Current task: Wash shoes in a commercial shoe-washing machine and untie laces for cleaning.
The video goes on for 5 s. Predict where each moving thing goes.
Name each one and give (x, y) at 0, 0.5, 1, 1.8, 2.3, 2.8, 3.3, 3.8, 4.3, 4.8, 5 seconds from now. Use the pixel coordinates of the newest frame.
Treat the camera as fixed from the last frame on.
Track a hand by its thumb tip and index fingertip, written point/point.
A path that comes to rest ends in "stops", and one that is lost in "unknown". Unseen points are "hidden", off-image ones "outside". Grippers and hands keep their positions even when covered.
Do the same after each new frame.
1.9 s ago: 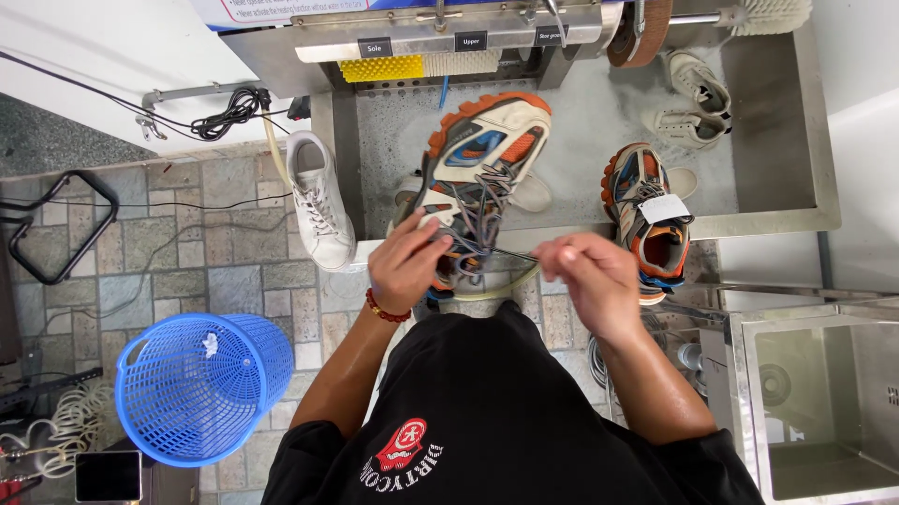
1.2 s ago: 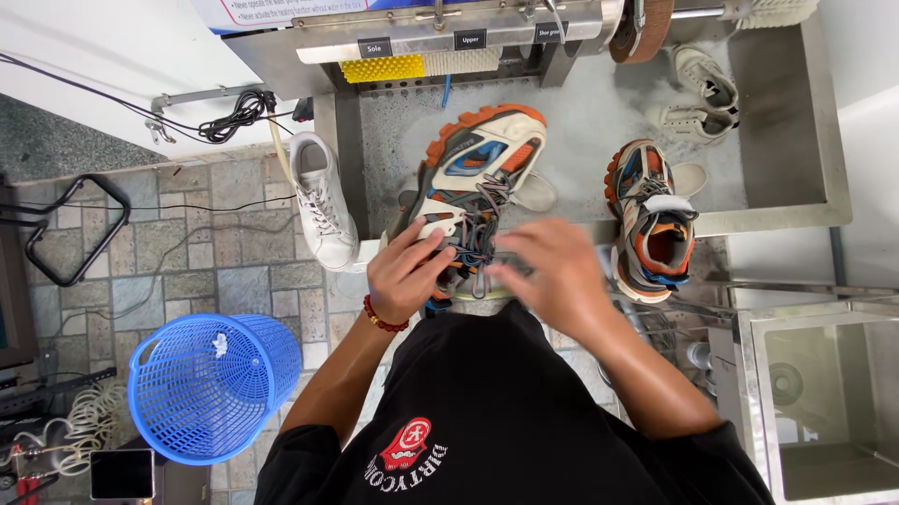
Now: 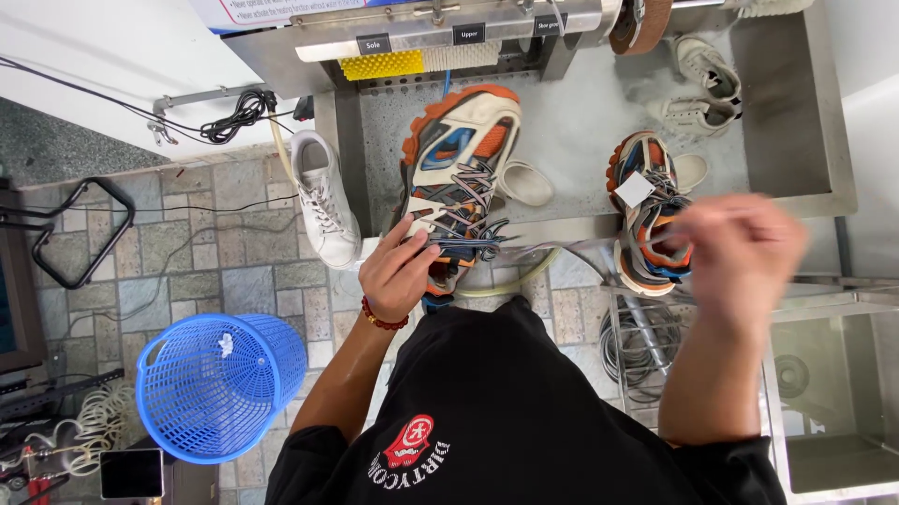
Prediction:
orange, cream and blue chunky sneaker: (454, 187) (445, 180) (428, 166) (491, 188) (486, 196) (489, 202) (487, 208) (482, 209) (484, 224) (495, 214) (497, 218)
left hand: (428, 244)/(432, 244) (424, 235)/(425, 237) (414, 231)/(417, 232) (447, 242)/(448, 250) (431, 247)/(431, 247) (440, 250)/(440, 254) (438, 250)/(440, 245) (443, 225)/(440, 210) (445, 225)/(446, 207) (456, 258)/(464, 257) (462, 264)/(468, 263)
right hand: (704, 211)/(703, 220) (482, 293)/(499, 278) (538, 303)/(539, 293) (509, 196)/(488, 177) (573, 208)/(567, 200) (517, 231)/(524, 224) (482, 279)/(489, 260) (513, 233)/(513, 217) (500, 236)/(506, 216) (496, 261)/(491, 239) (496, 269)/(493, 246)

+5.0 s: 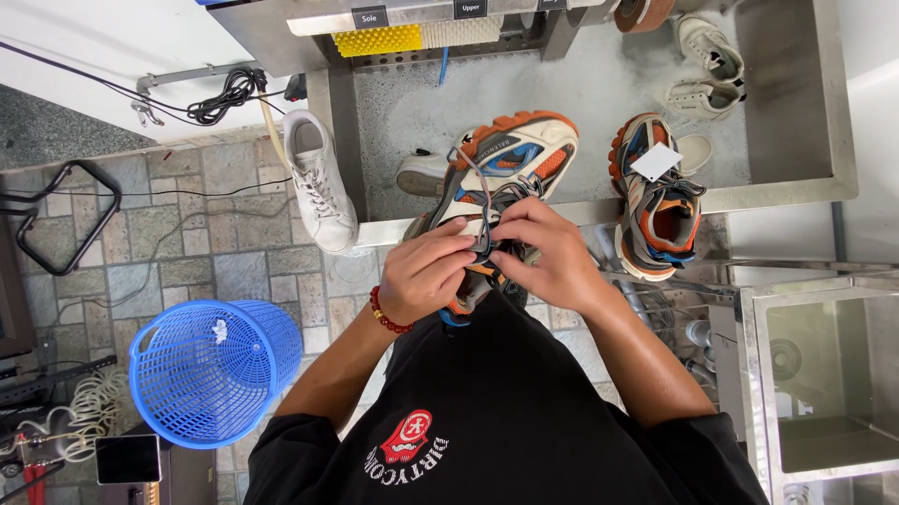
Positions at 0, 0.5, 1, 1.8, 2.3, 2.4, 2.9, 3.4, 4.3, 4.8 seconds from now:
orange, cream and blue chunky sneaker: (496, 203) (484, 229) (493, 216) (495, 209) (497, 212) (500, 212) (490, 219) (476, 211) stops
left hand: (460, 251)/(466, 250) (460, 249)/(469, 239) (459, 244)/(466, 229) (440, 242)/(447, 229) (447, 249)/(455, 240) (455, 246)/(464, 238) (453, 245)/(458, 228) (440, 232)/(444, 214) (452, 227)/(454, 212) (450, 220)/(448, 210)
right hand: (495, 256)/(492, 233) (479, 233)/(479, 227) (500, 251)/(509, 256) (535, 294)/(528, 296) (513, 252)/(520, 220) (481, 253)/(487, 232) (471, 234)/(476, 234) (534, 206)/(553, 187) (460, 228)/(469, 227) (460, 242)/(466, 228)

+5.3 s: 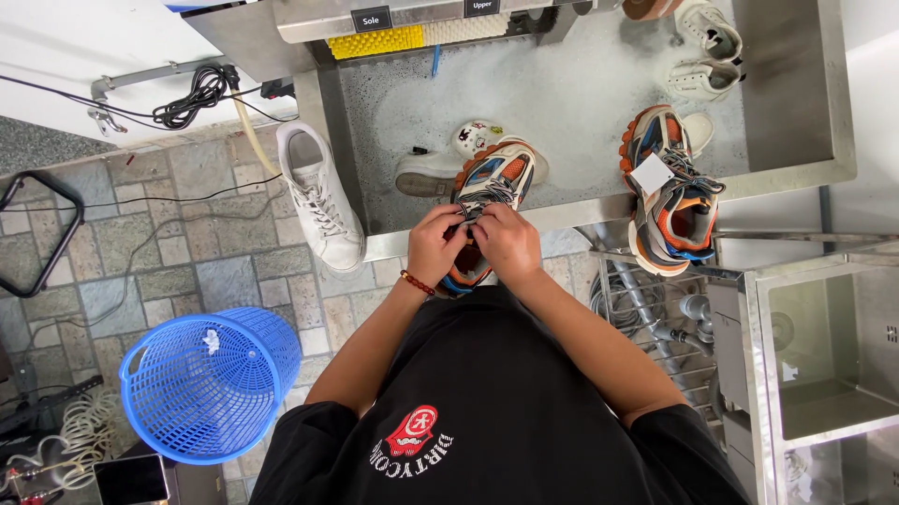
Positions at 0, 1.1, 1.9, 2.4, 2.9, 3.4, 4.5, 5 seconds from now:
orange, cream and blue chunky sneaker: (483, 210) (505, 226) (515, 229) (504, 228) (490, 210) (484, 218) (473, 223) (476, 222)
left hand: (465, 227)/(462, 217) (467, 228)/(465, 221) (471, 223)/(471, 215) (466, 217)/(466, 210) (464, 226)/(459, 220) (473, 239)/(467, 230) (495, 239)/(491, 238) (492, 246)/(497, 234)
right hand: (475, 227)/(478, 224) (507, 266)/(510, 259) (476, 234)/(494, 226) (560, 316)/(572, 316) (560, 220)/(571, 204) (505, 251)/(514, 232) (505, 252)/(521, 209) (507, 253)/(525, 212)

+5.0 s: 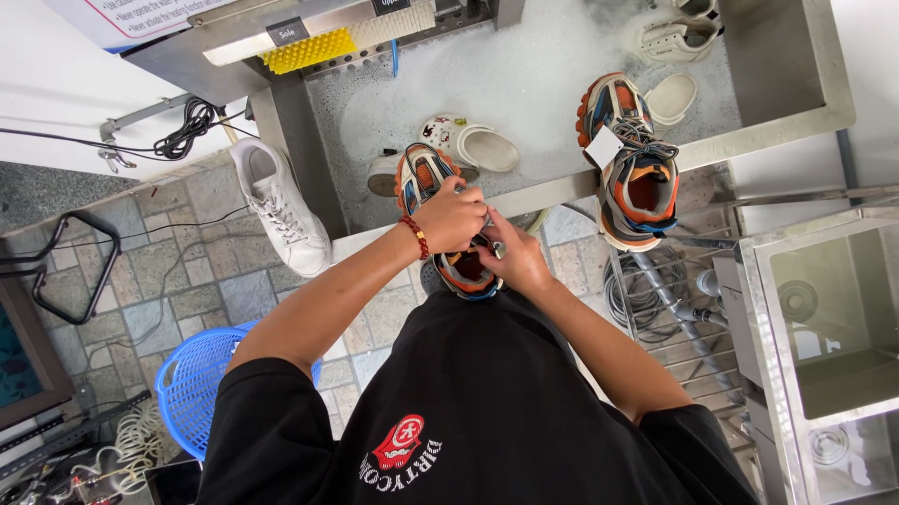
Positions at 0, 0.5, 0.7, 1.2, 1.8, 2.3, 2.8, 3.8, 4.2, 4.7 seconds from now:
left hand: (465, 242)/(468, 230) (457, 215)/(461, 200) (466, 232)/(467, 228) (442, 207)/(444, 198) (393, 169)/(397, 174) (469, 213)/(468, 213) (421, 173)/(416, 154) (464, 232)/(459, 226) (478, 229)/(474, 227) (453, 242)/(434, 238)
right hand: (481, 248)/(491, 206) (485, 248)/(494, 208) (481, 253)/(490, 208) (483, 251)/(486, 209) (485, 248)/(484, 207) (486, 240)/(485, 230) (484, 242)/(484, 231) (483, 233)/(486, 212) (488, 226)/(489, 210) (492, 211)/(495, 202)

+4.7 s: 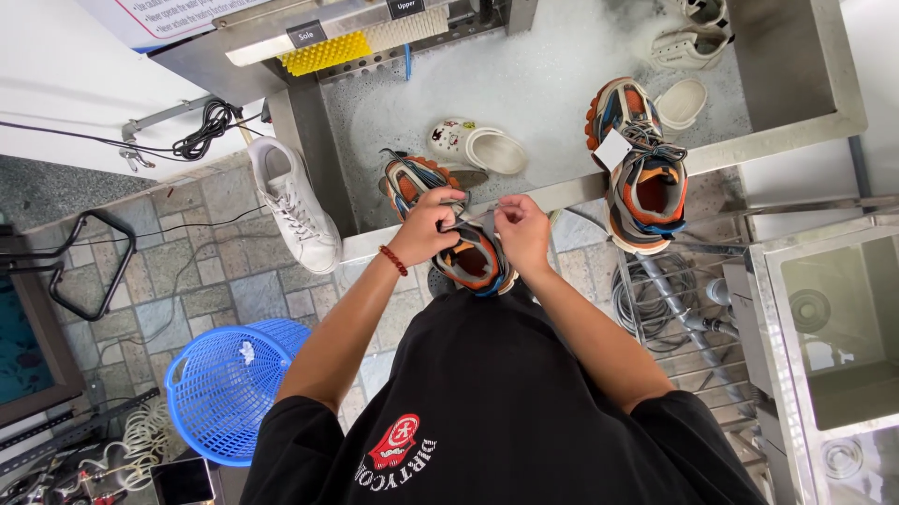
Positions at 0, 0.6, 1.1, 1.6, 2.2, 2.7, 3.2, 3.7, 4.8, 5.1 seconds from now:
orange, cream and blue chunky sneaker: (449, 227) (452, 227) (454, 226) (448, 227) (445, 224) (451, 226) (450, 223) (429, 199) (428, 211) (414, 219)
left hand: (458, 240)/(440, 235) (456, 209)/(468, 201) (441, 215)/(448, 223) (448, 194)/(447, 206) (458, 235)/(448, 237) (403, 230)/(404, 232) (455, 253)/(419, 217) (412, 258)/(399, 216) (400, 274)/(400, 246) (397, 282)/(398, 252)
right hand: (497, 210)/(500, 202) (500, 211)/(502, 203) (497, 209)/(502, 199) (488, 225)/(495, 200) (491, 215)/(502, 191) (494, 207)/(496, 205) (480, 213)/(483, 213) (453, 293)/(464, 255) (436, 353)/(490, 289) (430, 359)/(486, 299)

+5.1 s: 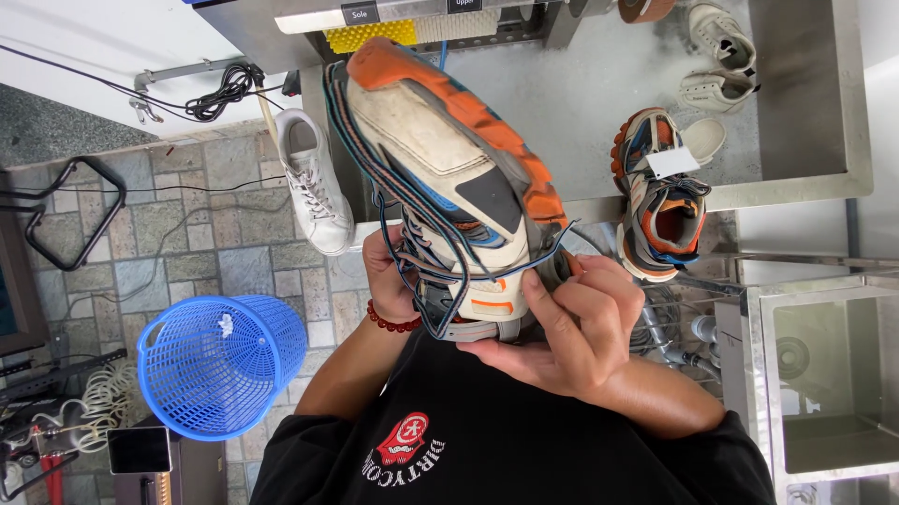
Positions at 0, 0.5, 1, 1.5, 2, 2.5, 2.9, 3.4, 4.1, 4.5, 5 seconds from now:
orange, cream and blue chunky sneaker: (457, 194) (437, 203) (443, 191) (453, 190) (487, 175) (513, 171) (515, 170) (519, 177) (525, 183) (515, 173) (531, 191)
left hand: (422, 257)/(428, 227) (401, 262)/(411, 223) (412, 251)/(415, 223) (412, 253)/(422, 227) (428, 249)/(434, 217) (449, 262)/(435, 231) (451, 269)/(448, 241) (466, 275)/(463, 250) (476, 276)/(475, 258) (482, 267)/(488, 221) (479, 211)/(428, 160)
right hand: (458, 333)/(530, 277) (454, 347)/(518, 294) (457, 342)/(534, 281) (459, 339)/(535, 296) (479, 319)/(516, 238) (506, 312)/(552, 217) (523, 301)/(553, 211) (538, 297)/(559, 212) (503, 315)/(571, 220) (547, 267)/(573, 185) (614, 200)/(572, 190)

